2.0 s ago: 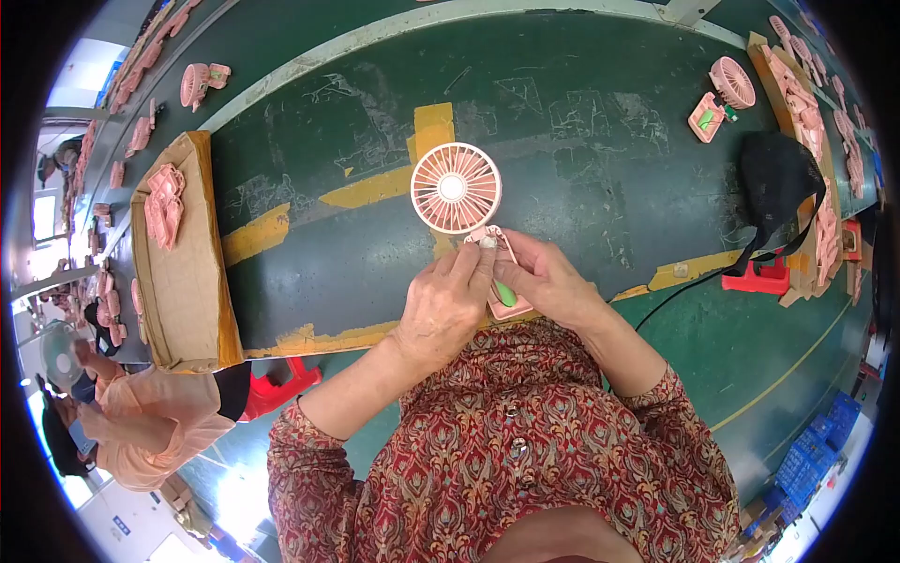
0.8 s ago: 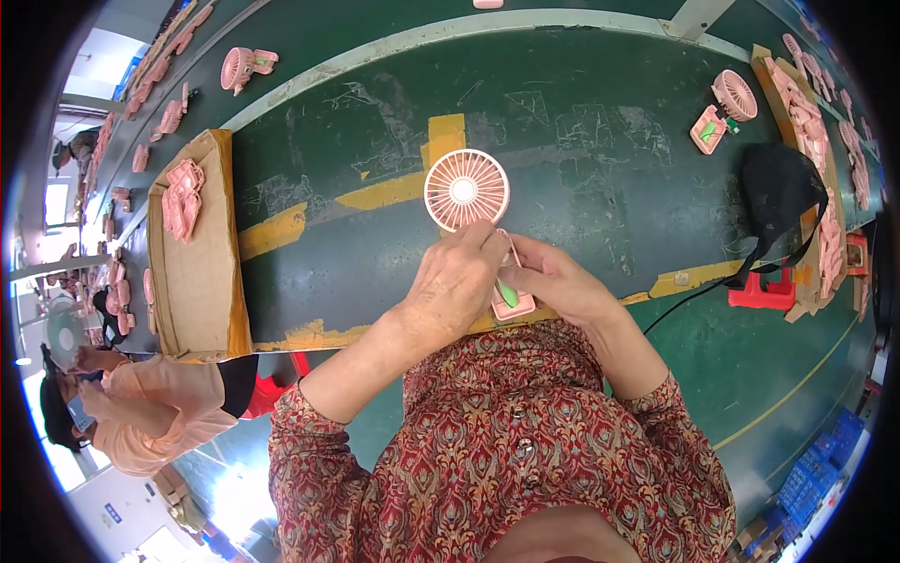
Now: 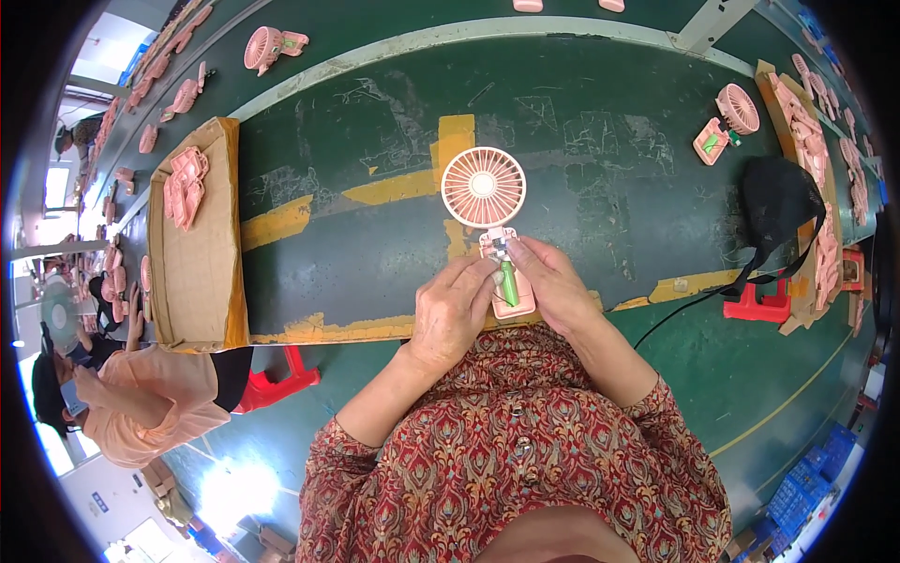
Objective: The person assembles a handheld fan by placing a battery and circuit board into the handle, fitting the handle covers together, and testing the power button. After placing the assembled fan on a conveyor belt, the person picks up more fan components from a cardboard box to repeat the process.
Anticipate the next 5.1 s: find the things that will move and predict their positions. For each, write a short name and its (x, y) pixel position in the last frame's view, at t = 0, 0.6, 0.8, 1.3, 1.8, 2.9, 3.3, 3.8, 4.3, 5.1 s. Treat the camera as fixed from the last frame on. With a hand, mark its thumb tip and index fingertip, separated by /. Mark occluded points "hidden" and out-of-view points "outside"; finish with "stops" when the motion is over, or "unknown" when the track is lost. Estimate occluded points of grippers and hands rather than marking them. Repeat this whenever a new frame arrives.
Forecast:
pink handheld fan with green battery: (491, 214) (478, 214) (471, 217) (470, 209) (488, 210) (501, 200) (493, 203) (484, 211) (502, 210) (512, 216)
pink plastic handle cover: hidden hidden hidden (182, 203) (426, 264) (491, 266) (489, 268) (487, 273) (495, 274) (499, 276)
left hand: (491, 279)/(490, 262) (308, 214)/(305, 196) (212, 202)/(194, 192) (196, 207)/(196, 205) (419, 258)/(416, 248) (493, 299)/(461, 247) (494, 307)/(460, 256) (505, 314)/(469, 265) (507, 290)/(491, 290) (510, 296)/(492, 285)
right hand: (514, 239)/(491, 244) (526, 236)/(504, 237) (523, 234)/(501, 237) (517, 235)/(492, 237) (514, 239)/(488, 239) (502, 267)/(481, 234) (502, 285)/(476, 235) (492, 265)/(480, 242) (518, 259)/(494, 232) (504, 258)/(497, 230)

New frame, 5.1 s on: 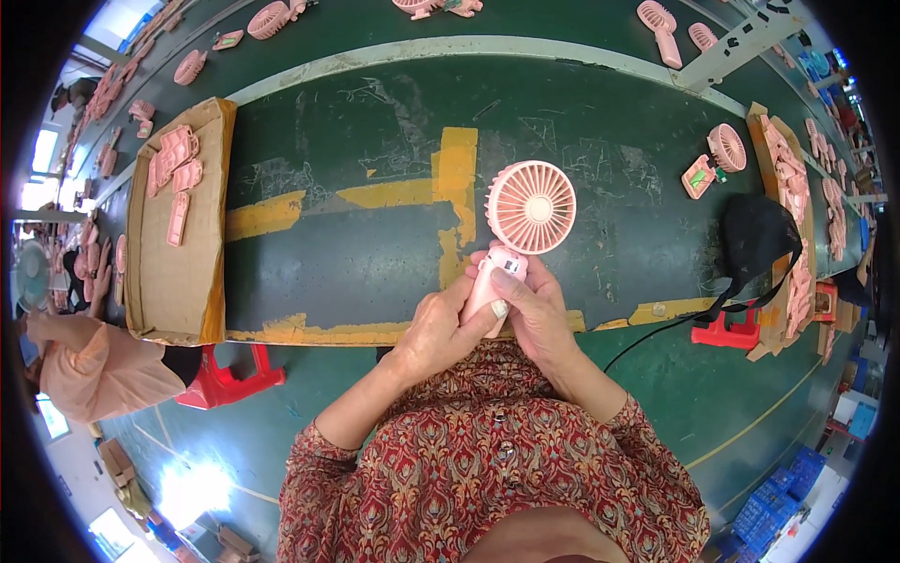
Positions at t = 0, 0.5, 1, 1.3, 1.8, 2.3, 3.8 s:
pink handheld fan with green battery: (520, 234) (471, 100) outside outside stops
pink handheld fan with green battery: (430, 6) (430, 6) (430, 6) outside outside (484, 178) (474, 254)
pink plastic handle cover: (494, 289) (421, 162) (412, 45) outside stops
left hand: (500, 309)/(481, 297) (412, 189)/(414, 177) (400, 28)/(382, 11) outside outside (460, 127)/(467, 113) (462, 233)/(443, 205)
right hand: (499, 272)/(492, 243) (494, 190)/(476, 182) (470, 190)/(463, 180) (465, 196)/(460, 184) (479, 175)/(494, 149) (470, 280)/(461, 240) (480, 285)/(468, 284)

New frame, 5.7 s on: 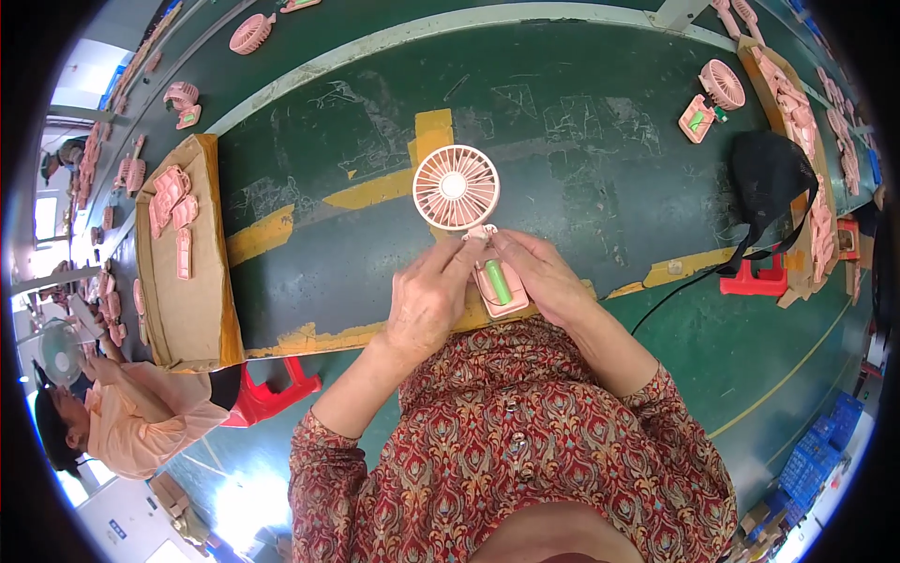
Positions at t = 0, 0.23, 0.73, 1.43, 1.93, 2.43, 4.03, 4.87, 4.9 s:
pink handheld fan with green battery: (467, 214) (465, 215) (465, 215) (468, 211) (460, 203) (490, 202) (483, 197) (476, 205) (475, 206)
pink plastic handle cover: (184, 253) (184, 253) (184, 253) (184, 253) (184, 253) (184, 253) (405, 262) (478, 269) (478, 269)
left hand: (461, 268)/(469, 240) (464, 280)/(480, 240) (469, 278)/(485, 244) (474, 293)/(467, 285) (462, 272)/(458, 259) (205, 226)/(193, 215) (417, 294)/(385, 274) (488, 301)/(450, 246) (488, 301)/(451, 246)
right hand: (496, 237)/(473, 241) (487, 260)/(468, 242) (489, 260)/(473, 237) (485, 234)/(468, 242) (481, 229)/(462, 234) (504, 227)/(486, 227) (496, 224)/(477, 220) (498, 245)/(476, 226) (497, 249)/(474, 227)

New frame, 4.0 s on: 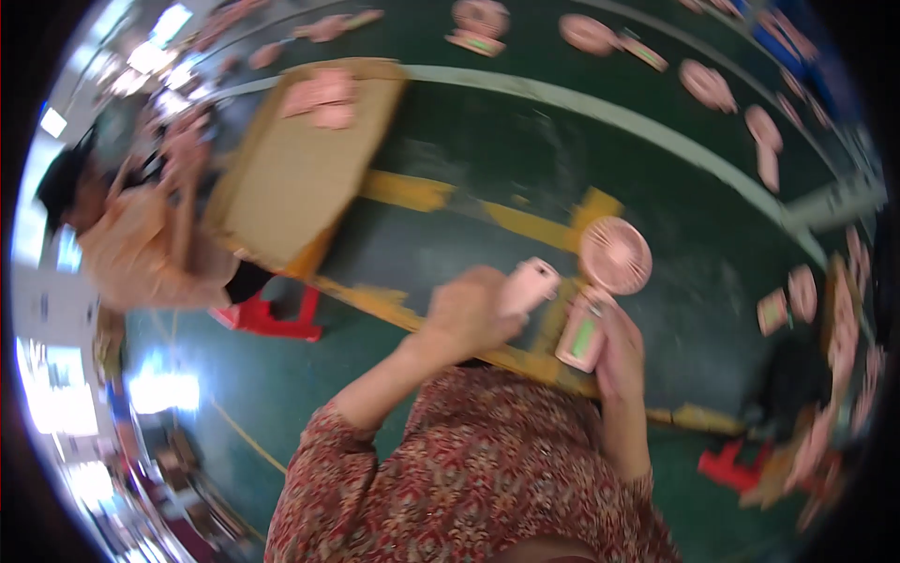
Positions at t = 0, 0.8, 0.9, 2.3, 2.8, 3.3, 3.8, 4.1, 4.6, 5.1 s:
pink handheld fan with green battery: (605, 279) (618, 284) (618, 284) (624, 295) (630, 309) (625, 300) (620, 235) (547, 56) (573, 38) (573, 38)
pink handheld fan with green battery: (480, 24) (480, 24) (480, 24) (480, 24) (480, 24) (480, 24) (480, 24) (480, 24) (619, 57) (673, 90)
pink plastic handle cover: (526, 289) (593, 330) (593, 330) (590, 340) (595, 350) (591, 344) (583, 269) (523, 72) (563, 54) (563, 54)
left hand: (514, 318)/(497, 286) (571, 358)/(574, 300) (572, 358)/(574, 300) (585, 348)/(575, 360) (585, 370)/(570, 356) (586, 358)/(575, 363) (569, 288)/(574, 290) (519, 88)/(508, 69) (599, 78)/(579, 52) (626, 115)/(622, 108)
right hand: (606, 305)/(589, 292) (605, 322)/(592, 297) (603, 324)/(590, 297) (609, 334)/(600, 303) (609, 344)/(604, 309) (600, 331)/(599, 306) (601, 271)/(589, 253) (600, 243)/(595, 235) (593, 249)/(591, 238) (616, 240)/(610, 229)

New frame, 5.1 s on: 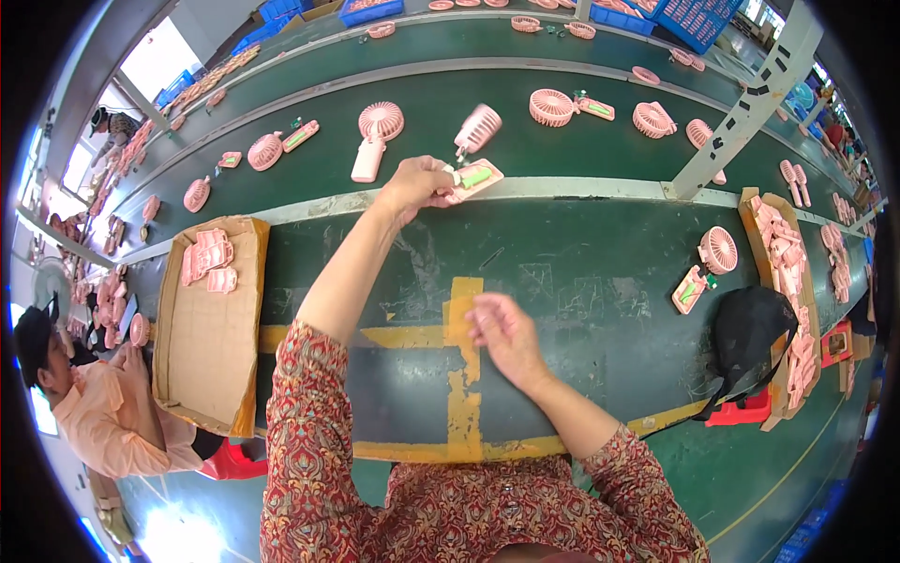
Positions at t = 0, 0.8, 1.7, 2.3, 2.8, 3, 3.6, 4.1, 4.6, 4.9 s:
pink handheld fan with green battery: (474, 146) (489, 361) (439, 397) (483, 410) (464, 405) (462, 404) (476, 373) stops
left hand: (451, 183)/(447, 176) (497, 341)/(480, 299) (410, 369)/(410, 328) (480, 394)/(465, 343) (458, 377)/(426, 336) (457, 375)/(427, 338) (477, 412)/(469, 383) (466, 412)/(471, 393) (457, 406)/(455, 400) (456, 406)/(457, 399)
right hand: (479, 312)/(473, 303) (483, 428)/(486, 390) (508, 382)/(489, 401) (480, 403)/(472, 412) (474, 424)/(464, 418) (474, 422)/(464, 418) (486, 390)/(475, 398) (490, 384)/(475, 391) (506, 371)/(475, 389) (498, 378)/(475, 387)

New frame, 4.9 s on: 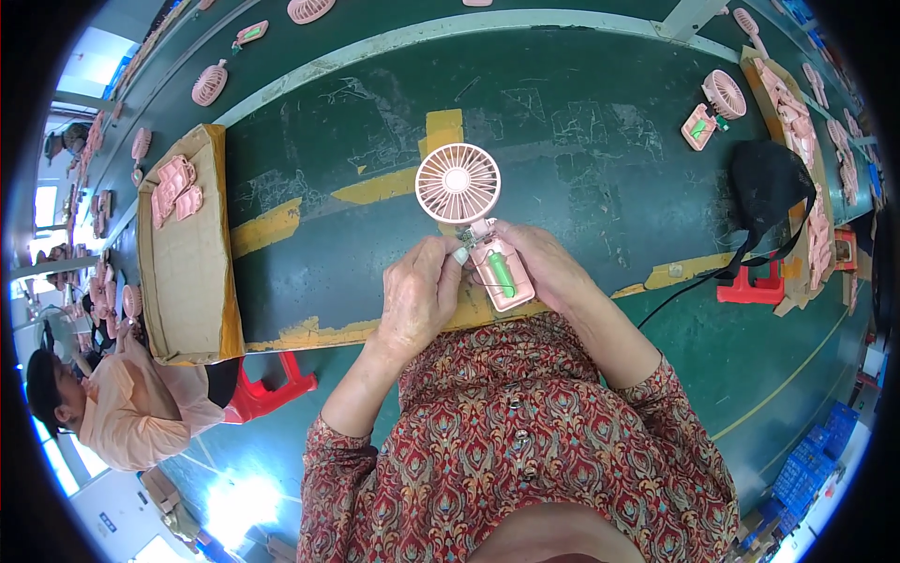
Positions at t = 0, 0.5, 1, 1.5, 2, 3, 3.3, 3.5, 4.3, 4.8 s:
pink handheld fan with green battery: (470, 210) (468, 209) (466, 212) (466, 212) (469, 208) (468, 196) (485, 197) (481, 197) (485, 190) (478, 193)
pink plastic handle cover: (188, 203) (188, 203) (188, 203) (188, 203) (188, 203) (188, 203) (188, 203) (188, 203) (386, 257) (418, 270)
left hand: (454, 258)/(454, 250) (458, 255)/(458, 247) (464, 256)/(466, 241) (467, 275)/(481, 239) (466, 255)/(472, 225) (464, 266)/(462, 257) (381, 222)/(378, 211) (205, 190)/(199, 174) (366, 257)/(371, 245) (422, 301)/(389, 270)
right hand: (500, 218)/(474, 236) (498, 225)/(476, 236) (496, 230)/(474, 239) (486, 260)/(472, 244) (489, 233)/(474, 242) (487, 225)/(470, 225) (501, 222)/(482, 224) (500, 220)/(480, 223) (496, 219)/(473, 220) (491, 222)/(467, 224)

